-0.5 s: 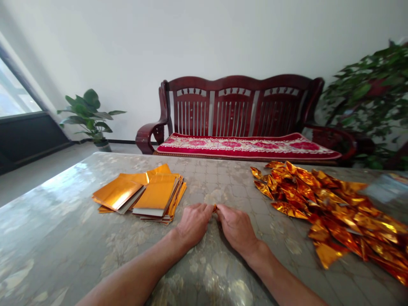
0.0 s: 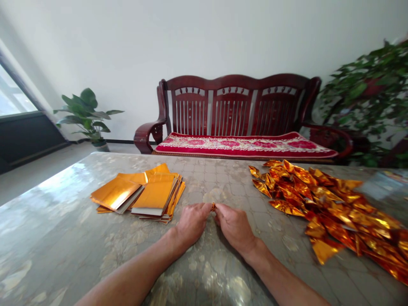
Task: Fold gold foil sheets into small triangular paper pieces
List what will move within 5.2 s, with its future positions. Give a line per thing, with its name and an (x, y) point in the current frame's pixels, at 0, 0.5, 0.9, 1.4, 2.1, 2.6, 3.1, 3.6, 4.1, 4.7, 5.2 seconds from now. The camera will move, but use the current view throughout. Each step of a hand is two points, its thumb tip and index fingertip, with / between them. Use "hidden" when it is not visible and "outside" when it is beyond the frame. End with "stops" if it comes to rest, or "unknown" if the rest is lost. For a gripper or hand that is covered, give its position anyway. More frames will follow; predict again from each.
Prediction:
left hand: (204, 212)/(209, 214) (203, 208)/(206, 208) (202, 207)/(204, 209) (207, 206)/(204, 211) (213, 196)/(213, 208) (214, 198)/(212, 205) (215, 199)/(214, 206) (216, 202)/(214, 207) (215, 201)/(213, 206) (214, 199)/(212, 205) (214, 198)/(211, 203)
right hand: (219, 209)/(214, 215) (223, 207)/(215, 200) (225, 206)/(216, 195) (222, 202)/(219, 202) (223, 206)/(217, 209) (222, 209)/(213, 207) (218, 207)/(214, 206) (219, 206)/(216, 207) (222, 206)/(219, 207) (218, 204)/(218, 205) (222, 201)/(218, 202)

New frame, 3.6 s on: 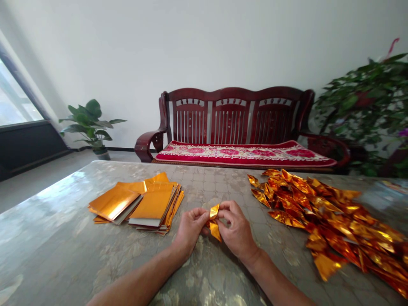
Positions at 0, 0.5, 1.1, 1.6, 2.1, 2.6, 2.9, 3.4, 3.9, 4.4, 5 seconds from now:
folded gold foil triangle: (215, 222) (215, 220) (214, 219) (212, 218) (212, 218) (213, 220) (209, 219) (210, 223) (300, 188) hidden hidden
left hand: (214, 212)/(212, 218) (213, 211)/(211, 217) (212, 210)/(210, 216) (212, 208)/(209, 214) (212, 209)/(210, 213) (214, 210)/(210, 216) (214, 213)/(212, 213) (212, 217)/(213, 216) (219, 233)/(221, 232) (221, 243)/(228, 251) (161, 201)/(162, 194)
right hand: (217, 216)/(214, 218) (220, 216)/(217, 218) (216, 214)/(216, 215) (220, 212)/(215, 213) (217, 217)/(213, 215) (216, 214)/(214, 215) (226, 208)/(222, 205) (222, 215)/(215, 219) (289, 197)/(282, 187) (246, 214)/(235, 215) (243, 211)/(235, 213)

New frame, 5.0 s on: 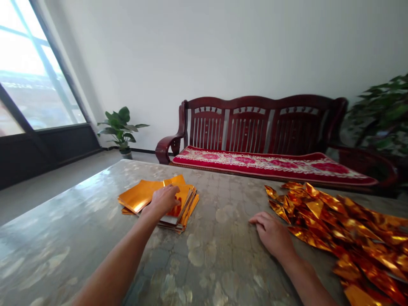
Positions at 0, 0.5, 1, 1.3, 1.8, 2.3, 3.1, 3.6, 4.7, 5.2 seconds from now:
gold foil sheet with white back: (177, 201) (179, 195) (224, 223) (230, 225) (231, 229) (236, 223) (224, 216) (225, 216) stops
left hand: (179, 201)/(180, 195) (175, 200)/(176, 202) (218, 227)/(217, 229) (218, 223)/(223, 212) (220, 218)/(214, 228) (220, 218)/(216, 226) (215, 221)/(218, 224) (224, 229)/(226, 232) (216, 222)/(211, 228) (216, 223)/(208, 227)
right hand: (259, 222)/(250, 223) (259, 223)/(250, 224) (244, 218)/(239, 208) (241, 222)/(237, 216) (244, 217)/(243, 222) (251, 212)/(252, 220) (247, 219)/(252, 201) (233, 240)/(228, 231) (238, 227)/(241, 232) (241, 228)/(243, 233)

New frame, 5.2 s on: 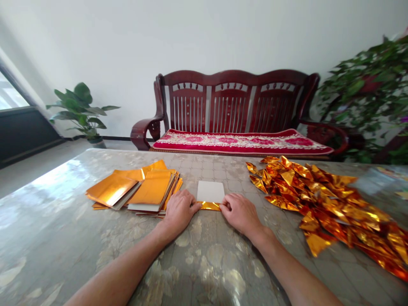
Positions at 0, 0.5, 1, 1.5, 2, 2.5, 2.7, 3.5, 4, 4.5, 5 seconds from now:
gold foil sheet with white back: (211, 196) (211, 196) (211, 195) (211, 196) (210, 195) (211, 195) (211, 195) (209, 198) (204, 197) (205, 200) (214, 204)
left hand: (201, 203)/(193, 208) (201, 203)/(194, 208) (200, 203)/(194, 206) (200, 203)/(195, 206) (198, 203)/(197, 200) (200, 207)/(213, 199) (204, 212)/(217, 208) (199, 224)/(204, 218) (202, 225)/(206, 221) (211, 230)/(217, 228) (208, 208)/(215, 199)
right hand: (224, 205)/(226, 209) (225, 205)/(226, 209) (225, 204)/(227, 208) (224, 203)/(227, 208) (222, 203)/(227, 208) (222, 203)/(225, 200) (222, 204)/(224, 199) (220, 204)/(226, 197) (226, 197)/(230, 201) (224, 198)/(224, 200) (220, 205)/(215, 205)

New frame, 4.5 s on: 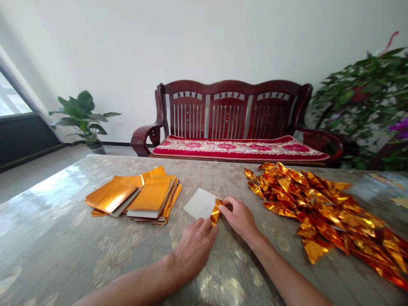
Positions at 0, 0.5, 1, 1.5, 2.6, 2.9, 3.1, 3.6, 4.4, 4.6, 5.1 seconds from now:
gold foil sheet with white back: (203, 206) (212, 209) (207, 201) (212, 203) (211, 204) (209, 204) (209, 204) (210, 204) (209, 203) (210, 203) (209, 200)
left hand: (210, 236)/(215, 235) (207, 214)/(213, 205) (202, 206)/(201, 207) (206, 213)/(205, 216) (203, 207)/(201, 209) (203, 207)/(200, 206) (204, 207)/(199, 204) (203, 207)/(201, 203) (203, 208)/(201, 206) (203, 209)/(202, 205) (206, 224)/(210, 220)
right hand: (222, 204)/(222, 206) (218, 211)/(213, 211) (219, 207)/(216, 205) (216, 214)/(215, 215) (226, 210)/(224, 215) (226, 209)/(223, 211) (225, 209)/(223, 211) (225, 209)/(224, 211) (225, 209)/(223, 211) (225, 209)/(224, 211) (216, 215)/(214, 217)

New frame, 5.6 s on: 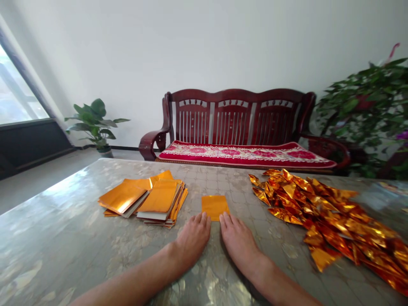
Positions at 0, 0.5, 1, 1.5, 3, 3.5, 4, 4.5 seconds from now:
left hand: (205, 230)/(212, 219) (205, 231)/(210, 223) (211, 238)/(216, 234) (215, 231)/(223, 223) (210, 218)/(207, 223) (210, 215)/(202, 220) stops
right hand: (229, 227)/(219, 217) (235, 219)/(229, 222) (232, 215)/(233, 215) (232, 212)/(232, 203) (228, 221)/(226, 224) (230, 218)/(227, 218) stops

